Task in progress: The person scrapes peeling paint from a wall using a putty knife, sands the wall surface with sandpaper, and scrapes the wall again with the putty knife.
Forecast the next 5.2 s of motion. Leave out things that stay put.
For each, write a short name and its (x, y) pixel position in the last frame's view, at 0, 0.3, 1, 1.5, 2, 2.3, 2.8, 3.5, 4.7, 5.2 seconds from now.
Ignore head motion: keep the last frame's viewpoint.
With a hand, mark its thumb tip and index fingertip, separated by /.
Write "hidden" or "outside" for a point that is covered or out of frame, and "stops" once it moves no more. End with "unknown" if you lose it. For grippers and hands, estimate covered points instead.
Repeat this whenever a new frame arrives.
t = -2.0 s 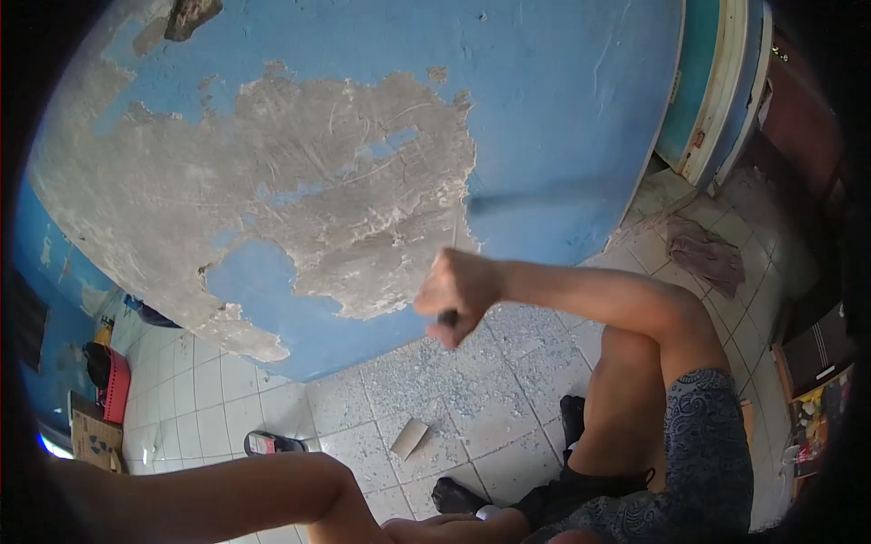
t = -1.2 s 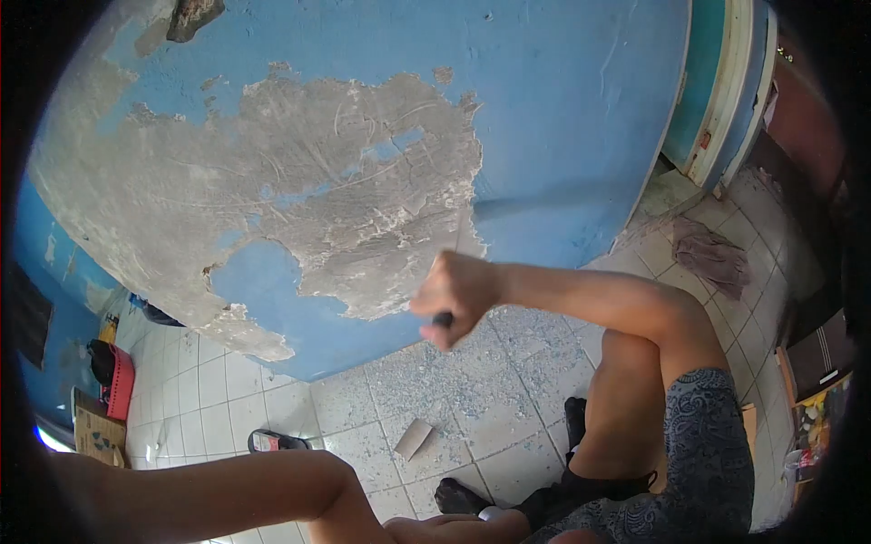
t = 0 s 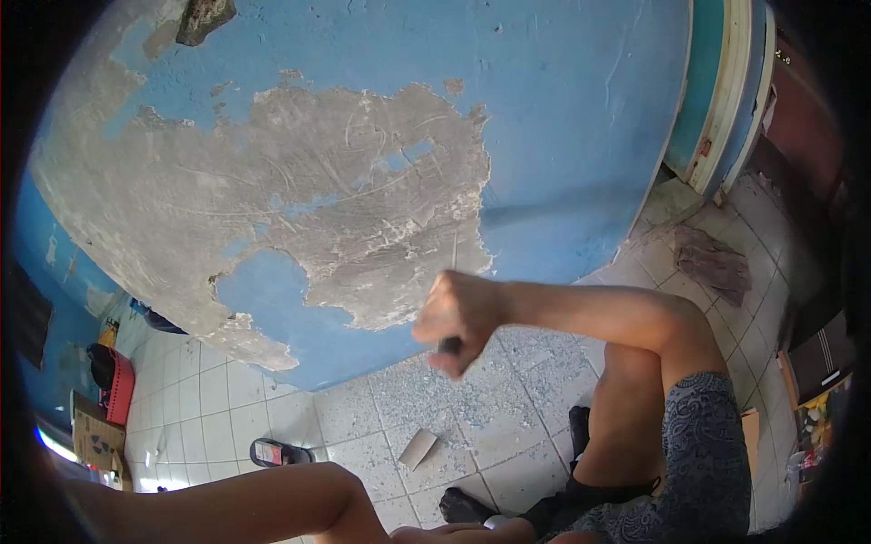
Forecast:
putty knife with dark handle: (453, 283) (451, 275) (462, 278) (475, 270) (466, 280) (466, 259) (492, 235) (475, 267) (479, 273) (482, 276)
right hand: (437, 333)/(459, 313) (435, 328)/(460, 307) (447, 337)/(466, 315) (456, 325)/(479, 304) (452, 346)/(470, 319) (444, 332)/(462, 307) (461, 296)/(484, 280) (453, 339)/(470, 314) (451, 346)/(473, 315) (458, 340)/(484, 317)

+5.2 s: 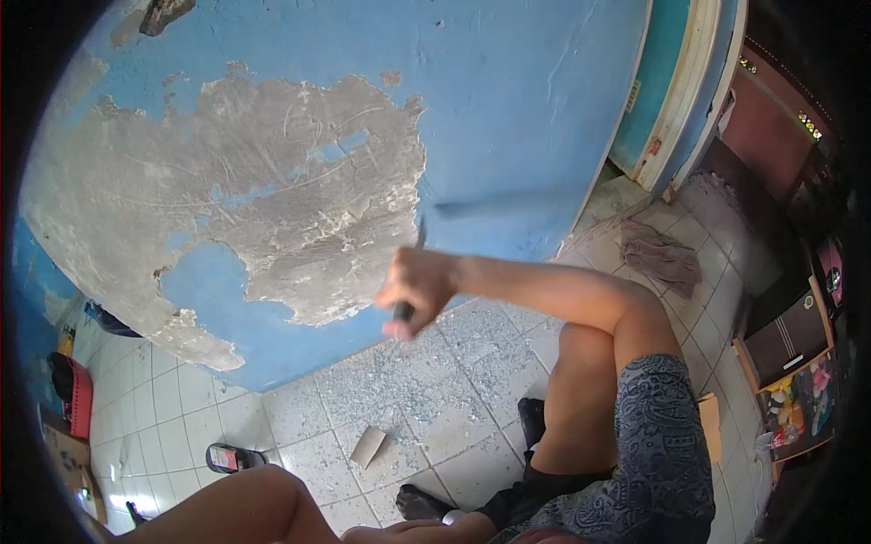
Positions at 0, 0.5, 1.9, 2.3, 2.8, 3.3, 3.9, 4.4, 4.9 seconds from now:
putty knife with dark handle: (414, 264) (423, 289) (397, 308) (409, 274) (409, 299) (427, 274) (419, 280) stops
right hand: (392, 329)/(418, 305) (411, 356)/(423, 330) (382, 359)/(398, 337) (383, 330)/(403, 313) (397, 348)/(411, 326) (401, 327)/(421, 308) (399, 343)/(415, 318) stops

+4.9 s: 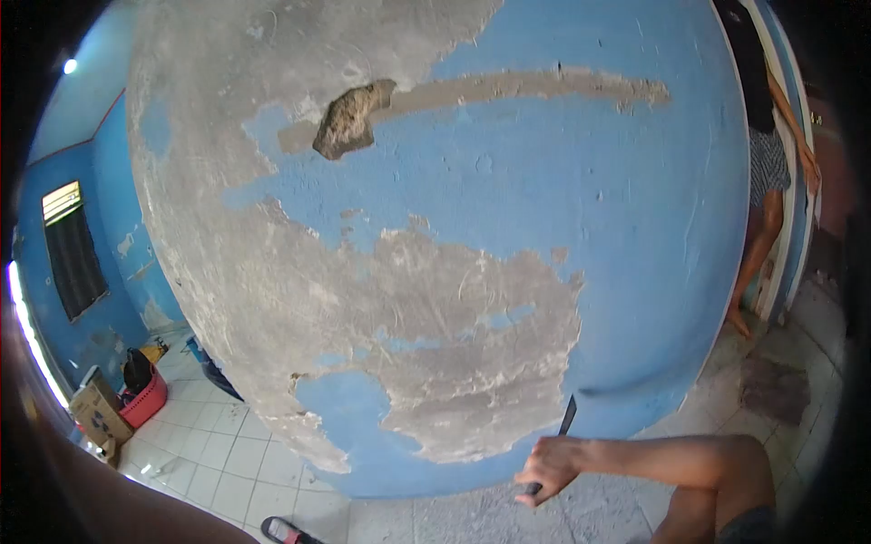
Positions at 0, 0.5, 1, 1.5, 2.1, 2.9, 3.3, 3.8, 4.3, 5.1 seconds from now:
putty knife with dark handle: (558, 441) (553, 442) (540, 452) (543, 442) (560, 426) (544, 450) (547, 434) (529, 450) (554, 428) (531, 453)
left hand: outside/(135, 479) (251, 532)/(145, 429) outside/(76, 427) unknown
right hand: (522, 501)/(540, 479) (519, 500)/(538, 477) (514, 506)/(532, 484) (510, 497)/(531, 477) (514, 476)/(536, 463) (518, 504)/(534, 485) (513, 493)/(529, 474) (508, 501)/(530, 483) (520, 480)/(543, 462) (510, 500)/(532, 478)

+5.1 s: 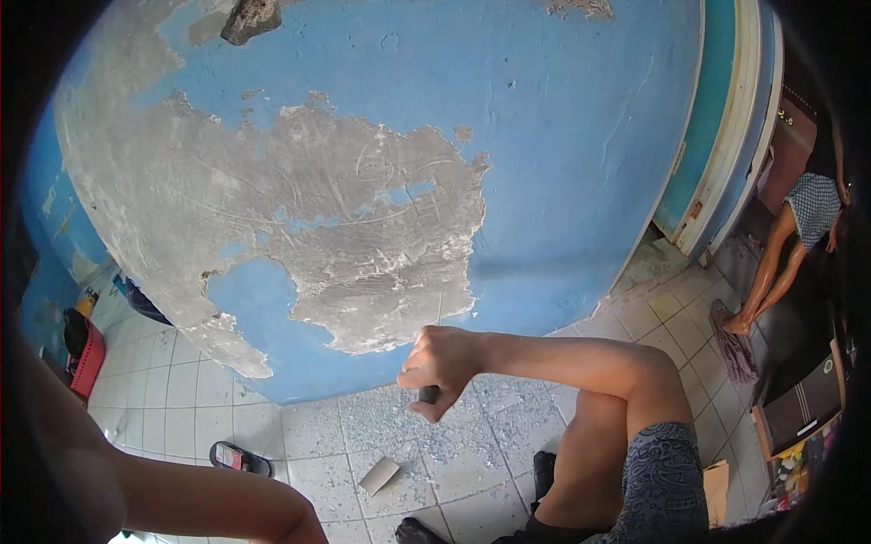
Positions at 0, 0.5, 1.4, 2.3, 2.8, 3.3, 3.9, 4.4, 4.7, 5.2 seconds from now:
putty knife with dark handle: (435, 337) (457, 307) (454, 319) (465, 299) (433, 338) (465, 294) (432, 342) (436, 349) (448, 306) (443, 329)
right hand: (419, 387)/(439, 364) (430, 379)/(446, 353) (428, 374)/(443, 360) (426, 360)/(436, 349) (412, 380)/(425, 369) (428, 351)/(441, 342) (411, 392)/(425, 376) (419, 394)/(435, 379) (418, 362)/(436, 348) (422, 386)/(442, 371)

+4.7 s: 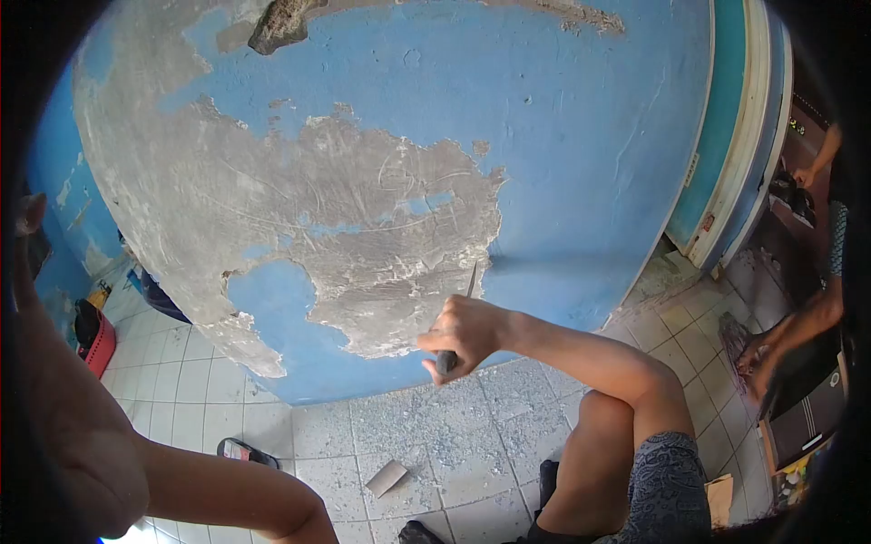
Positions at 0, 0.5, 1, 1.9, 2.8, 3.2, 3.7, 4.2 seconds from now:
putty knife with dark handle: (463, 313) (458, 335) (451, 342) (463, 340) (463, 381) (467, 403) (482, 425) (501, 447)
right hand: (432, 366)/(450, 352) (435, 389)/(455, 374) (428, 399)/(444, 381) (440, 390)/(456, 377) (447, 408)/(461, 390) (462, 431)/(461, 411) (477, 446)/(492, 426) (496, 444)/(497, 438)

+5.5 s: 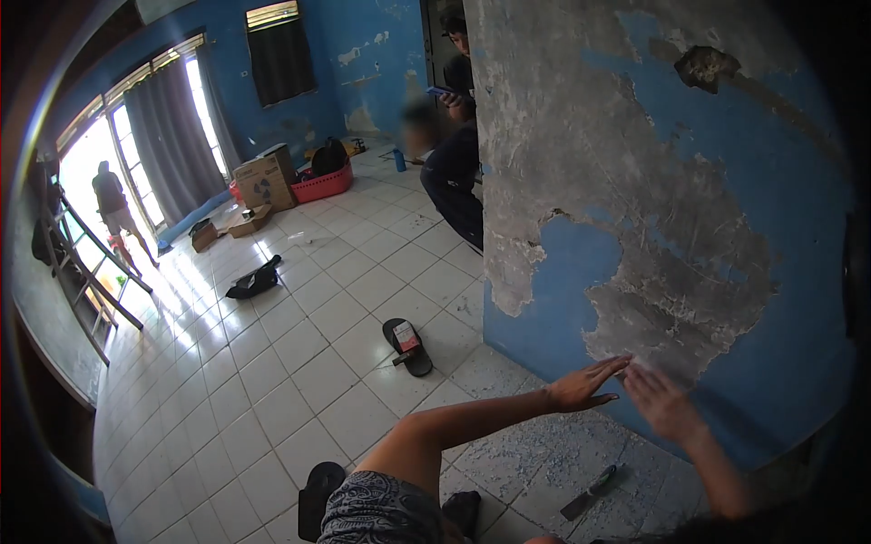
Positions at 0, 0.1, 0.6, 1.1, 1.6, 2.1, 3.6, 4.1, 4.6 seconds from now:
piece of sandpaper: (649, 381) (679, 344) (689, 318) (749, 284) (739, 324) (704, 372) (746, 317) (761, 310) (747, 306)
left hand: (611, 400)/(629, 362) (611, 388)/(630, 350) (620, 172)/(604, 133) (441, 251)/(416, 244) (437, 260)/(414, 247) (428, 273)/(420, 268) (457, 305)/(458, 307) stops
right hand: (650, 401)/(635, 376) (683, 371)/(666, 345) (675, 351)/(686, 309) (713, 316)/(735, 278) (727, 347)/(729, 321) (700, 380)/(696, 358) (712, 349)/(733, 316) (725, 344)/(746, 310) (711, 346)/(726, 313)

